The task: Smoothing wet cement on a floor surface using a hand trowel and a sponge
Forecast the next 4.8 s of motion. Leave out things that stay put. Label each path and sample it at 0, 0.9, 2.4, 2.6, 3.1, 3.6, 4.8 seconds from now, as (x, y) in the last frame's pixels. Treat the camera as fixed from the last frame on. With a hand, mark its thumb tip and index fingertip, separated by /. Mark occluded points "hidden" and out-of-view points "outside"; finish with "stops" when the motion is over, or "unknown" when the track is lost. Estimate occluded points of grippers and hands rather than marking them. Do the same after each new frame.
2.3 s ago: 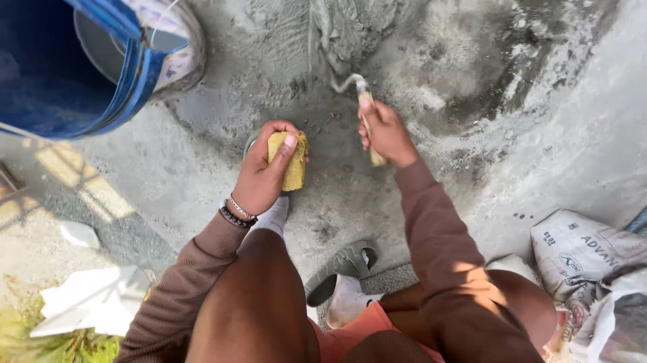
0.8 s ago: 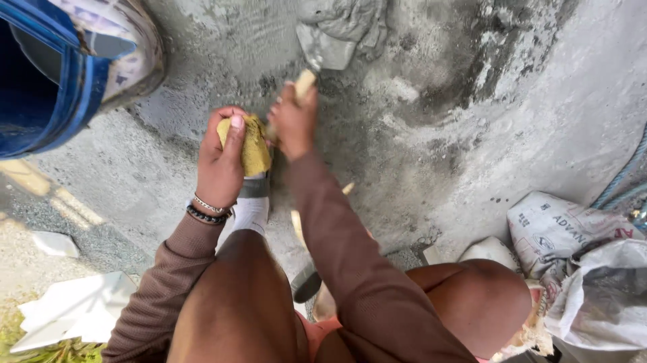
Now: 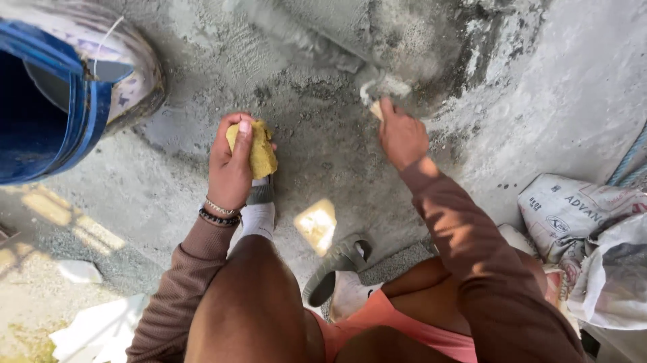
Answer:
steel trowel with wooden handle: (349, 69) (438, 96) (337, 57) (320, 74) (339, 68) (361, 58) (298, 74)
yellow sponge: (255, 149) (287, 146) (256, 155) (259, 150) (252, 156) (247, 156) (114, 161)
left hand: (243, 123)/(252, 123) (278, 117)/(285, 117) (244, 125)/(254, 127) (246, 124)/(255, 125) (247, 130)/(253, 130) (238, 133)/(247, 133) (164, 130)/(112, 130)
right hand: (381, 123)/(383, 111) (402, 139)/(417, 133) (346, 116)/(355, 91) (344, 134)/(347, 109) (364, 130)/(368, 111) (400, 95)/(396, 80) (336, 124)/(337, 112)

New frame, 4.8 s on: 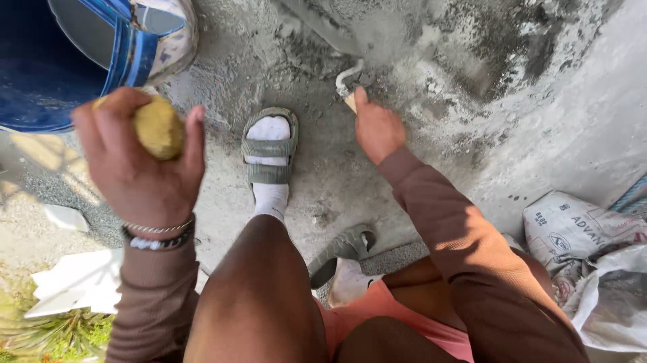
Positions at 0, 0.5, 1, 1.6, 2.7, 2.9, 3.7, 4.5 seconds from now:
steel trowel with wooden handle: (336, 50) (347, 66) (360, 52) (328, 87) (374, 79) (376, 82) (375, 43) (348, 33)
yellow sponge: (150, 125) (97, 112) (100, 111) (92, 121) (89, 115) (87, 107) (88, 113) (89, 103)
nested blue and white buckets: (91, 52) (82, 39) (86, 56) (91, 61) (82, 45) (88, 42) (107, 56) (84, 36)
left hand: (204, 97)/(152, 91) (113, 87)/(84, 82) (118, 83)/(86, 81) (115, 88)/(83, 87) (107, 96)/(80, 91) (109, 96)/(80, 86) (110, 94)/(77, 88) (107, 93)/(79, 82)
right hand: (366, 110)/(369, 98) (377, 115)/(378, 94) (391, 111)/(390, 96) (356, 127)/(352, 132) (396, 123)/(383, 139) (393, 138)/(384, 141) (391, 105)/(400, 78) (386, 100)/(389, 81)

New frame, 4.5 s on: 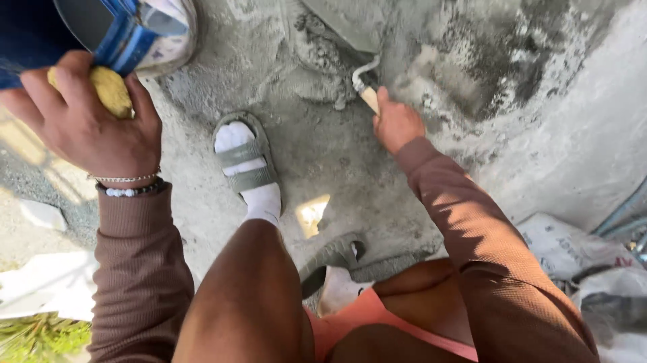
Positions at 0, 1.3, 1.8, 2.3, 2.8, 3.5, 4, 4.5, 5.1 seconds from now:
steel trowel with wooden handle: (354, 52) (365, 77) (330, 54) (373, 63) (392, 49) (396, 54) (262, 99) (338, 90) (379, 53)
yellow sponge: (101, 90) (105, 71) (108, 95) (105, 89) (114, 91) (115, 88) (12, 43) (37, 41) (50, 42)
nested blue and white buckets: (99, 32) (109, 38) (88, 44) (91, 37) (108, 47) (107, 41) (94, 30) (111, 29) hidden
left hand: (119, 83)/(95, 68) (127, 73)/(97, 56) (134, 79)/(102, 62) (133, 75)/(103, 61) (130, 75)/(102, 60) (134, 73)/(106, 57) (20, 17)/(28, 48) (55, 19)/(23, 26) (68, 20)/(13, 5)
right hand: (386, 117)/(389, 100) (375, 149)/(381, 125) (374, 109)/(377, 102) (378, 132)/(384, 107) (386, 118)/(392, 90) (392, 123)/(396, 100) (305, 160)/(300, 156) (369, 134)/(357, 147) (406, 110)/(407, 98)

